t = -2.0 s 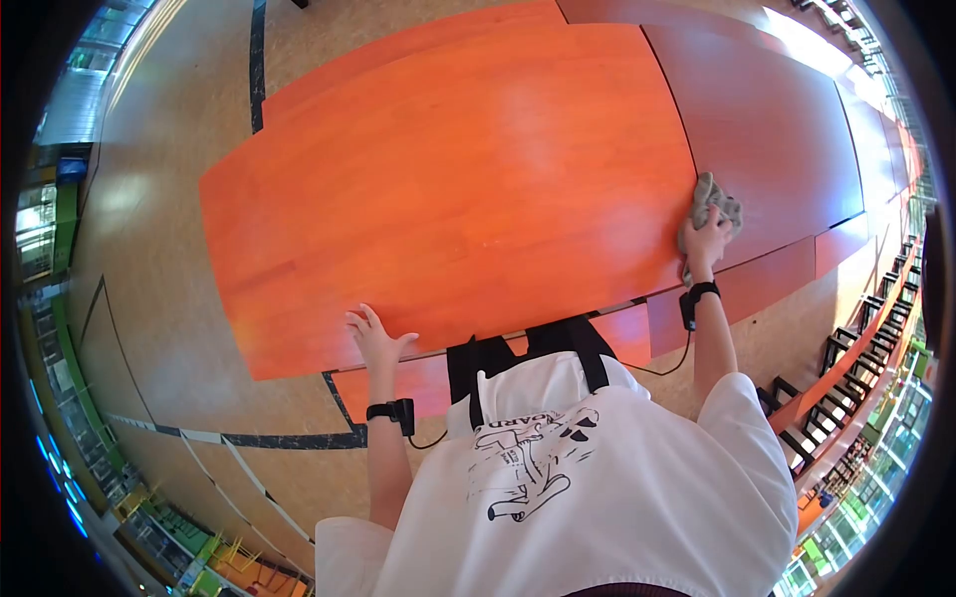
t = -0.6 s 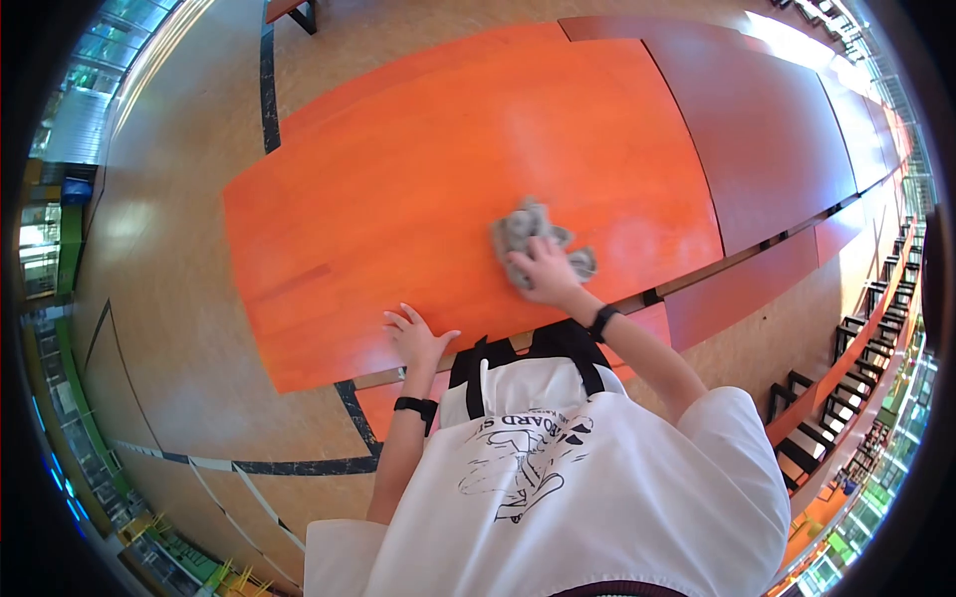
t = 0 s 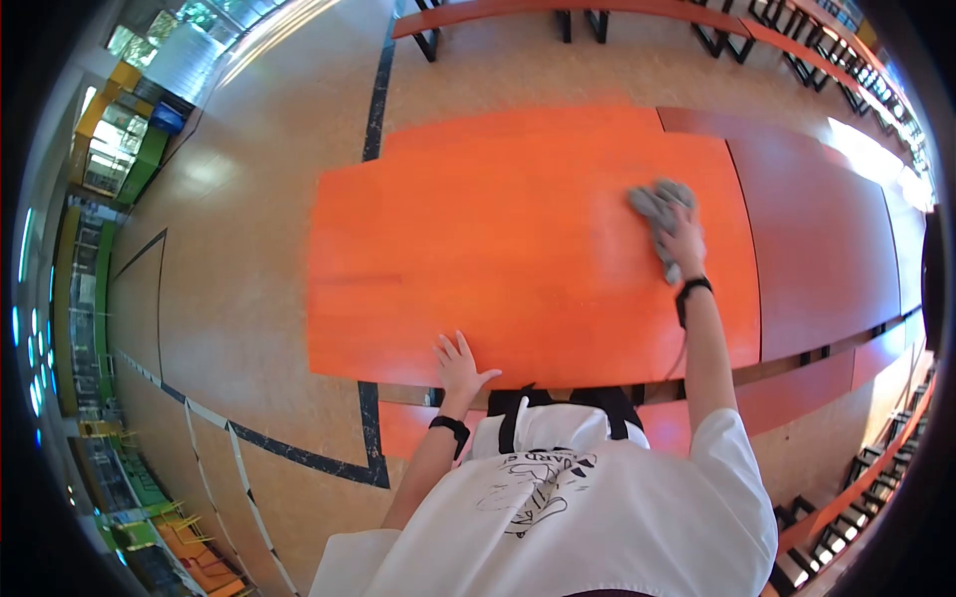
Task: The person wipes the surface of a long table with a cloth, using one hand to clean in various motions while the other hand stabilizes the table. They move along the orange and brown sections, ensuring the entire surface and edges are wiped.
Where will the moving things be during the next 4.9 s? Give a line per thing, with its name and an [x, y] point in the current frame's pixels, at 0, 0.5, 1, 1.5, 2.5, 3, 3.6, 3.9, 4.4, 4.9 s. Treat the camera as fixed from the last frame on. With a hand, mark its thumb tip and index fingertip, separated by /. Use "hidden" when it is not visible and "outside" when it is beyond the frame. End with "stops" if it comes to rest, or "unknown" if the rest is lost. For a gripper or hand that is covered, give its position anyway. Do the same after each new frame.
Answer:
gray cleaning cloth: [665, 213] [753, 288] [482, 213] [503, 158] [768, 267] [588, 298] [577, 325] [722, 340] [808, 326] [712, 338]
left hand: [497, 374]/[454, 331] [503, 374]/[460, 334] [508, 374]/[464, 334] [506, 375]/[461, 335] [495, 374]/[454, 332] [493, 377]/[454, 333] [484, 371]/[444, 334] [577, 366]/[524, 340] [587, 373]/[536, 341] [583, 375]/[530, 341]
right hand: [665, 234]/[674, 203] [745, 285]/[767, 268] [483, 239]/[460, 218] [516, 173]/[506, 149] [753, 276]/[774, 265] [572, 335]/[567, 305] [576, 364]/[560, 347] [731, 374]/[725, 354] [791, 335]/[805, 322] [688, 369]/[696, 342]

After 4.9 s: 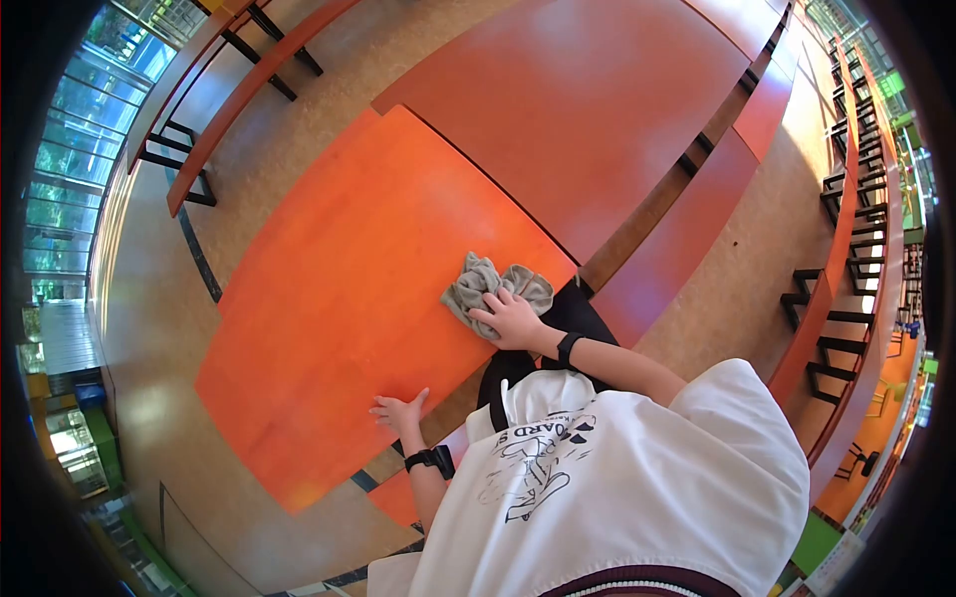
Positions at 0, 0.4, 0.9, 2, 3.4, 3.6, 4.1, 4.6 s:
gray cleaning cloth: [491, 293] [508, 267] [665, 103] [536, 170] [696, 56] [657, 58] [508, 142] [490, 94]
left hand: [427, 393]/[371, 398] [419, 383]/[380, 387] [554, 258]/[493, 254] [557, 252]/[497, 248] [584, 209]/[525, 225] unknown
right hand: [492, 335]/[472, 313] [537, 294]/[515, 280] [678, 122]/[674, 101] [540, 210]/[521, 187] [686, 64]/[693, 52] [650, 73]/[653, 54] [526, 178]/[494, 158] [519, 105]/[495, 93]

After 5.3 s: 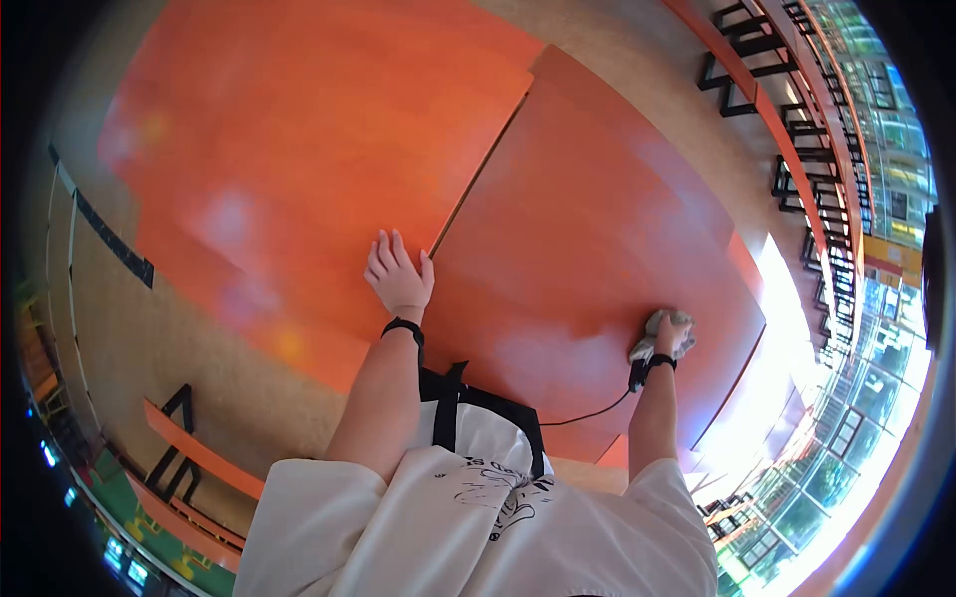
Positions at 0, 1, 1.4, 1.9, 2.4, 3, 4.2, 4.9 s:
gray cleaning cloth: [662, 333] [631, 146] [668, 292] [645, 390] [649, 379] [694, 378] [647, 396] [702, 433]
right hand: [665, 315]/[689, 320] [622, 165]/[644, 146] [653, 303]/[675, 298] [650, 373]/[659, 367] [633, 384]/[656, 383] [682, 388]/[701, 383] [622, 410]/[642, 401] [694, 433]/[704, 439]

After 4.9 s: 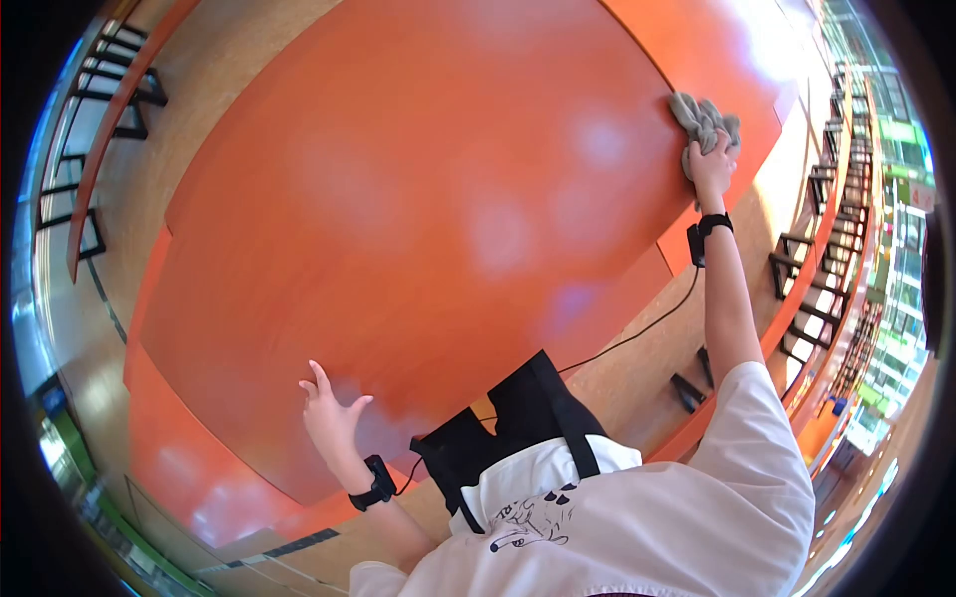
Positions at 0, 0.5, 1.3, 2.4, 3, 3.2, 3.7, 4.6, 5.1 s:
gray cleaning cloth: [705, 128] [325, 169] [619, 25] [608, 191] [483, 247] [536, 168] [634, 101] outside [564, 119]
left hand: [366, 400]/[309, 361] [369, 396]/[308, 360] [378, 392]/[313, 357] [382, 358]/[332, 340] [395, 355]/[339, 355] [442, 329]/[368, 342] [449, 330]/[370, 344] [447, 348]/[365, 360] [438, 347]/[361, 361]
right hand: [695, 143]/[719, 128] [335, 232]/[305, 203] [613, 47]/[630, 22] [578, 217]/[606, 184] [527, 274]/[490, 269] [582, 183]/[553, 162] [627, 147]/[639, 109] outside [577, 177]/[559, 152]

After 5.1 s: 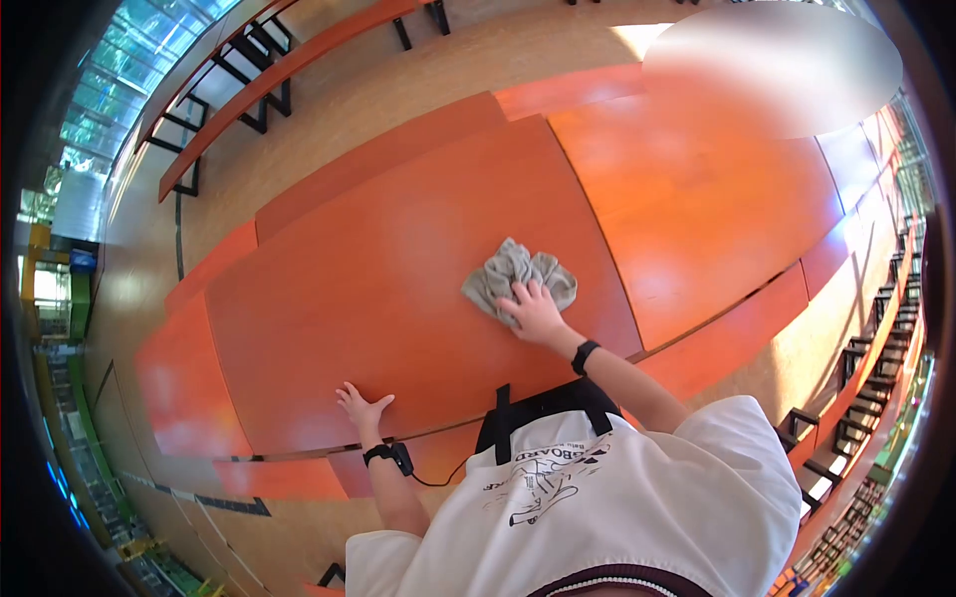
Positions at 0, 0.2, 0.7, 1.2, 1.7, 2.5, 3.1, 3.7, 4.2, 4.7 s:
gray cleaning cloth: [517, 281] [537, 320] [609, 301] [727, 228] [685, 273] [652, 301] [677, 233] [621, 252] [675, 297] [792, 214]
left hand: [393, 398]/[343, 383] [394, 394]/[352, 381] [473, 376]/[438, 351] [525, 369]/[468, 344] [528, 367]/[468, 341] [531, 366]/[473, 342] [530, 368]/[474, 343] [529, 367]/[473, 343] [517, 371]/[462, 346] [662, 310]/[609, 287]
right hand: [515, 324]/[501, 304] [534, 360]/[521, 340] [621, 327]/[617, 309] [729, 247]/[737, 230] [678, 310]/[682, 284] [669, 329]/[664, 311] [662, 260]/[669, 237] [612, 289]/[609, 265] [687, 326]/[683, 313] [793, 231]/[799, 217]

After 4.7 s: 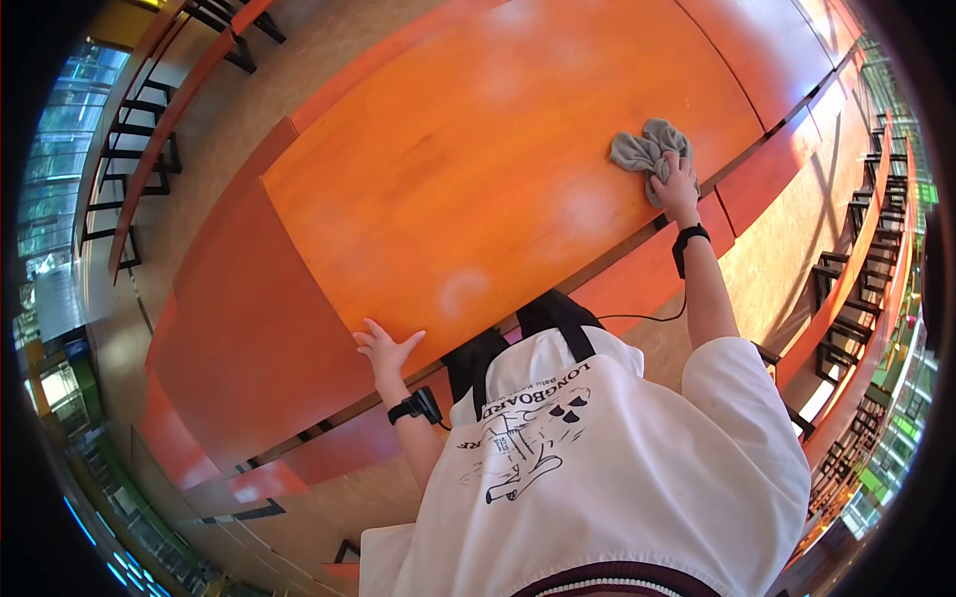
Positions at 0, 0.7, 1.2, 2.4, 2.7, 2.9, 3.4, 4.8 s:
gray cleaning cloth: [651, 154] [612, 196] [458, 278] [745, 114] [723, 124] [662, 148] [445, 226] [717, 70]
left hand: [423, 334]/[363, 320] [441, 334]/[375, 317] [448, 328]/[385, 317] [494, 283]/[429, 288] [493, 283]/[428, 288] [502, 277]/[433, 281] [471, 309]/[444, 287] [533, 250]/[495, 249]
right hand: [655, 179]/[665, 155] [598, 230]/[606, 203] [468, 321]/[446, 304] [744, 130]/[753, 117] [710, 143]/[720, 125] [653, 184]/[652, 154] [445, 274]/[424, 248] [717, 85]/[725, 68]

